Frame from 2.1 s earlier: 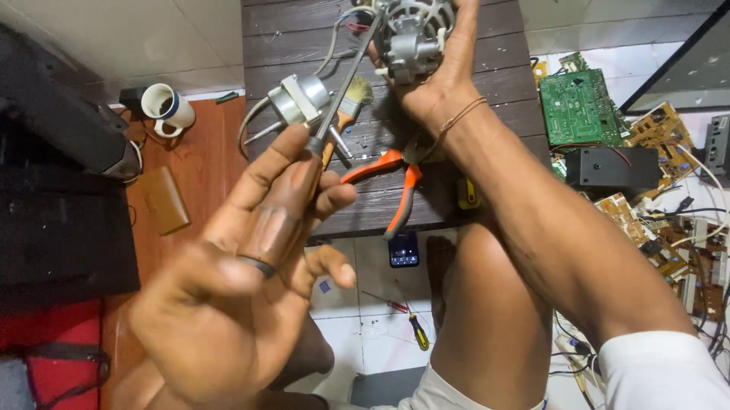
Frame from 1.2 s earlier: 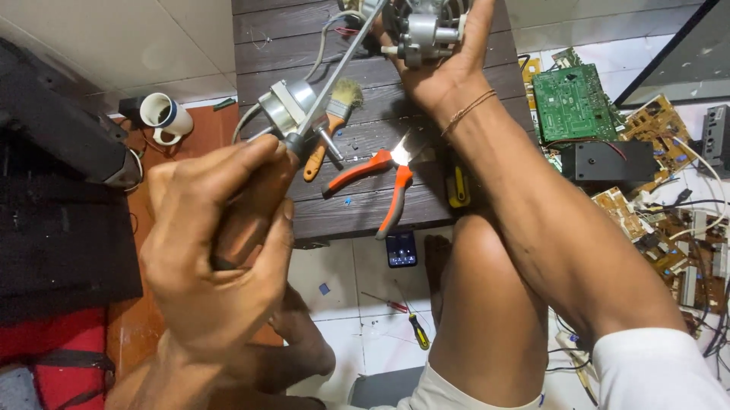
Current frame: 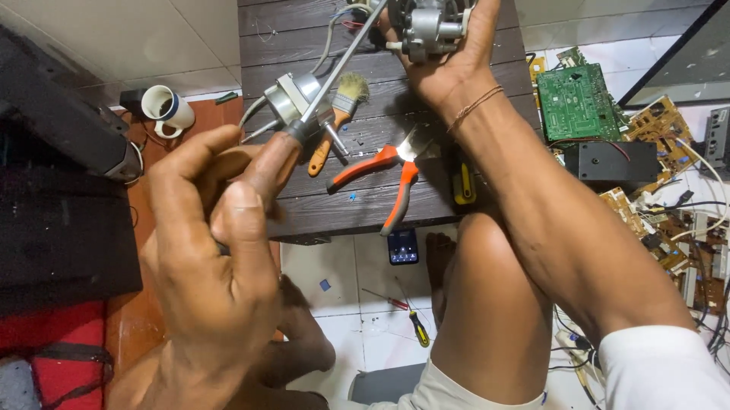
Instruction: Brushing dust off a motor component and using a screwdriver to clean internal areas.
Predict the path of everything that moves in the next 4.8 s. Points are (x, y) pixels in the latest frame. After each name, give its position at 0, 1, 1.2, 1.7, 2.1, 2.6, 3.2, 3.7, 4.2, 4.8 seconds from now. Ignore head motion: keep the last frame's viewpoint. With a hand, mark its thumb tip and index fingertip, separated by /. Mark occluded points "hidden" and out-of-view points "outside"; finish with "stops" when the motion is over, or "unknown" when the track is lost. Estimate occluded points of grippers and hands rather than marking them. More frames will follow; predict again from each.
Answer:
long screwdriver with brown handle: (301, 128) (310, 126) (308, 127) (314, 127) (307, 125) (287, 133) (302, 126) (300, 126) (313, 127) (307, 127)
left hand: (238, 187)/(232, 128) (256, 201)/(236, 124) (279, 184)/(253, 140) (301, 197)/(284, 148) (274, 192)/(245, 133) (231, 161)/(239, 146) (268, 210)/(244, 158) (265, 184)/(176, 115) (272, 187)/(245, 129) (285, 199)/(229, 135)

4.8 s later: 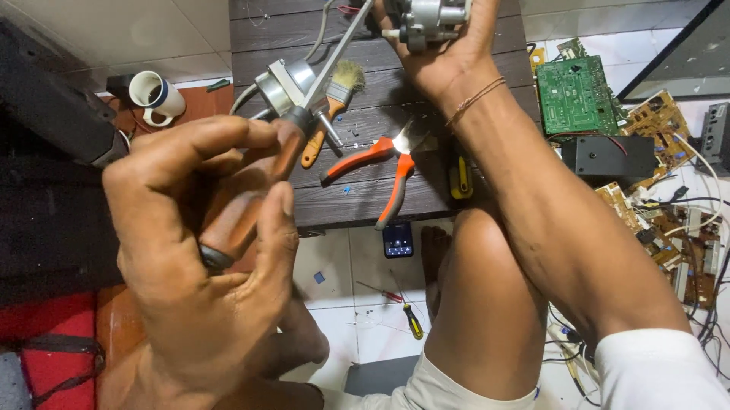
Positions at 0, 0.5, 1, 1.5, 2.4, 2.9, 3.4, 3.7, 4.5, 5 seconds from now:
long screwdriver with brown handle: (300, 116) (302, 116) (302, 125) (297, 110) (315, 127) (311, 126) (303, 115) (297, 114) (308, 118) (307, 117)
grey fan motor with gearbox: (429, 18) (434, 15) (428, 13) (430, 9) (437, 11) (443, 10) (442, 14) (433, 17) (436, 17) (439, 15)
left hand: (277, 193)/(216, 123) (257, 180)/(227, 132) (275, 202)/(247, 159) (250, 217)/(197, 128) (355, 215)/(297, 164) (324, 183)/(231, 125) (303, 181)/(240, 146) (246, 245)/(204, 134) (251, 176)/(267, 134) (255, 174)/(259, 136)

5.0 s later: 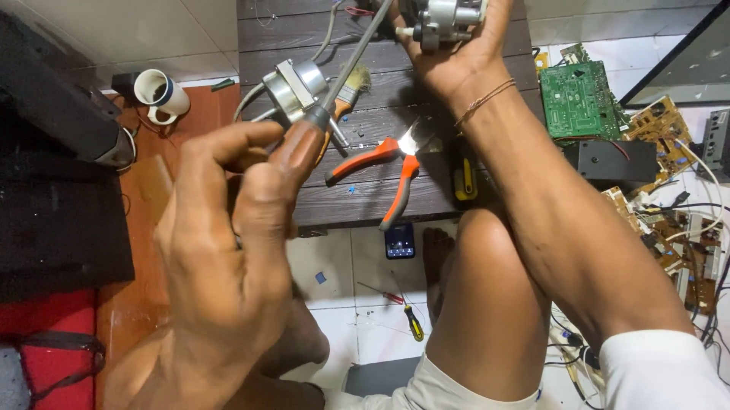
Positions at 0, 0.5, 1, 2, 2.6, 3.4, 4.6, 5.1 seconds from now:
long screwdriver with brown handle: (319, 115) (316, 108) (320, 121) (312, 149) (327, 154) (334, 159) (238, 124) (281, 118)
grey fan motor with gearbox: (445, 18) (444, 16) (439, 13) (457, 9) (453, 16) (482, 26) (462, 38) (411, 47)
left hand: (268, 170)/(270, 133) (269, 179)/(251, 108) (324, 190)/(319, 157) (292, 189)/(309, 154) (293, 176)/(338, 153) (288, 180)/(337, 164) (241, 153)/(249, 121) (326, 142)/(309, 130)
right hand: outside outside outside outside outside (490, 109)/(462, 99) outside (425, 12)/(423, 13)

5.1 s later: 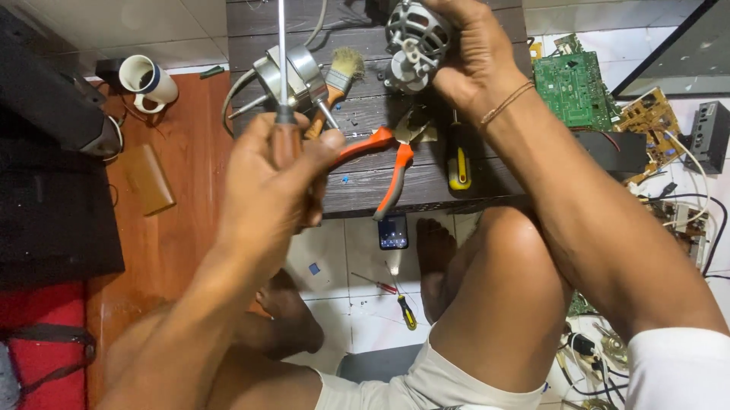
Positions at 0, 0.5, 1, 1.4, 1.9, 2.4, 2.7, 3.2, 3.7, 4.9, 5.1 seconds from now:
long screwdriver with brown handle: (284, 110) (317, 77) (315, 69) (305, 73) (305, 68) (307, 74) (305, 77) (312, 80) (316, 76) (249, 58) (244, 59)
grey fan motor with gearbox: (416, 40) (378, 40) (376, 48) (367, 45) (375, 45) (377, 59) (376, 64) (380, 71) (381, 63) (339, 28) (335, 25)
left hand: (331, 137)/(311, 124) (392, 93)/(341, 82) (370, 92)/(340, 79) (341, 89)/(337, 87) (333, 90)/(329, 88) (333, 106)/(328, 87) (325, 115)/(322, 102) (325, 117)/(326, 104) (324, 113)/(329, 101) (308, 92)/(275, 74) (306, 86)/(268, 71)
right hand: (432, 3)/(429, 4) (382, 13)/(371, 1) (380, 20)/(380, 11) outside/(406, 14) (436, 12)/(418, 40) outside (439, 5)/outside (445, 10)/outside outside outside outside

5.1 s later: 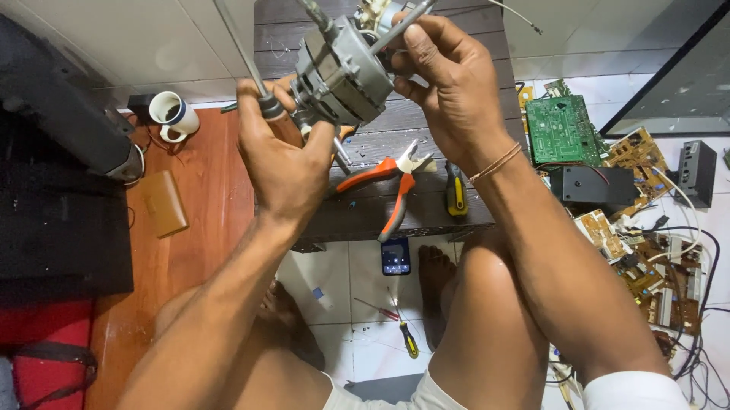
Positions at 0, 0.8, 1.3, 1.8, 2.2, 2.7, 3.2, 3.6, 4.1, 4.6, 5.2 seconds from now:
long screwdriver with brown handle: (267, 100) (276, 104) (291, 105) (320, 111) (325, 105) (305, 111) (295, 171) (315, 199) (306, 208) stops
grey fan motor with gearbox: (344, 73) (321, 65) (329, 63) (341, 71) (342, 72) (426, 58) (547, 69) (550, 61) (510, 63) (491, 66) (469, 70)
silver motor with wires and grey cable: (386, 17) (386, 17) (386, 17) (386, 17) (386, 17) (386, 17) (386, 17) (386, 17) (386, 17) (428, 40) (419, 50)
left hand: (318, 122)/(287, 110) (311, 117)/(289, 91) (322, 112)/(301, 109) (330, 114)/(318, 105) (332, 117)/(324, 98) (333, 120)/(297, 109) (282, 192)/(276, 190) (297, 223)/(288, 215) (292, 232)/(281, 222) (295, 231)/(287, 223) (298, 233)/(287, 224)
right hand: (412, 41)/(402, 27) (406, 46)/(397, 27) (396, 53)/(374, 29) (401, 42)/(349, 34) (396, 67)/(363, 53) (490, 17)/(455, 13) (602, 33)/(577, 41) (582, 28)/(568, 37) (552, 21)/(543, 37) (505, 21)/(511, 24) (486, 37)/(489, 38)

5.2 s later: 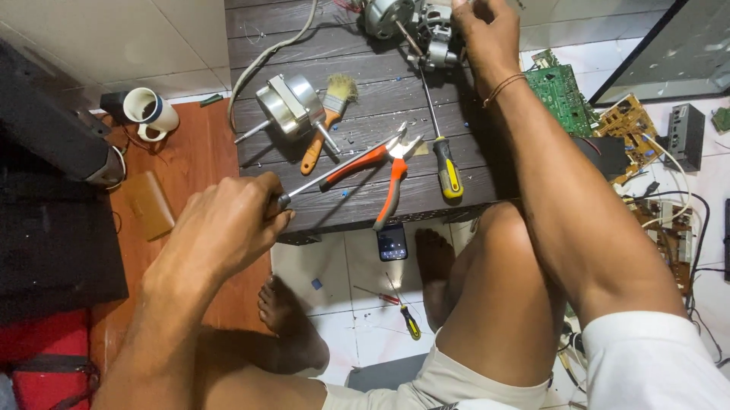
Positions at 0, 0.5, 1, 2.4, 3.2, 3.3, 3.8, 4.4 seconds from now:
long screwdriver with brown handle: (291, 196) (271, 180) (249, 193) (267, 206) (285, 200) (291, 197) (302, 190) (250, 185)
grey fan motor with gearbox: (439, 34) (424, 48) stops
orange-handled pliers: (389, 161) (389, 161) (389, 161) (364, 153) (409, 90) (414, 79) (451, 75) (429, 98)
silver motor with wires and grey cable: (386, 15) (370, 38) stops
left hand: (279, 219)/(267, 211) (263, 202)/(245, 200) (242, 217)/(226, 217) (252, 229)/(245, 224) (275, 221)/(260, 216) (282, 215)/(265, 212) (292, 201)/(281, 197) (250, 195)/(236, 203)
right hand: (458, 6)/(462, 8) (474, 17)/(474, 35) (481, 23)/(483, 31) (368, 161)/(375, 125) (423, 90)/(415, 68) (433, 75)/(423, 57) (457, 74)/(463, 57) (432, 82)/(431, 76)

